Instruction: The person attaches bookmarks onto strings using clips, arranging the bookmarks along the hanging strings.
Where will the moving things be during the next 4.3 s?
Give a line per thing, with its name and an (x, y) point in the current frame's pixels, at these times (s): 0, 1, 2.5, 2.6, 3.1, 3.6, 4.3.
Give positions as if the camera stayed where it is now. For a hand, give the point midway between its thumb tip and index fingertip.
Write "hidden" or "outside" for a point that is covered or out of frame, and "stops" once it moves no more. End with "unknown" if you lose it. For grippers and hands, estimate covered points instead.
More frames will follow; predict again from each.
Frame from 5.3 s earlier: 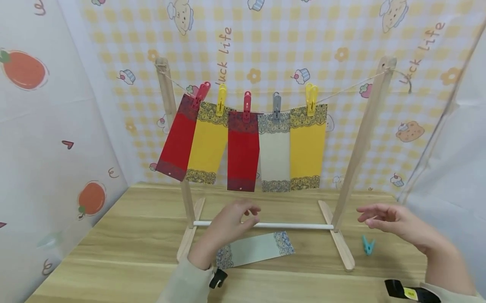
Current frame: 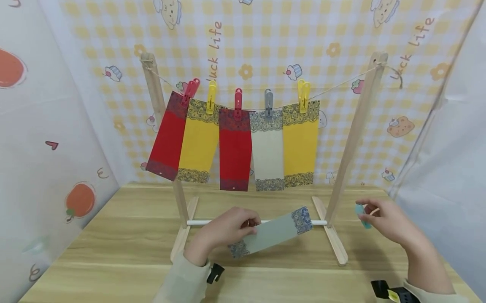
pale blue bookmark with patterned ends: (271, 233) (289, 205) (317, 159) (317, 159) (324, 151) (326, 149) hidden
turquoise clip: (363, 216) (356, 185) (348, 90) (347, 84) (345, 70) (343, 85) hidden
left hand: (256, 235) (270, 212) (300, 176) (301, 176) (309, 169) (310, 167) unknown
right hand: (358, 210) (355, 178) (350, 79) (351, 73) (347, 59) (345, 74) unknown

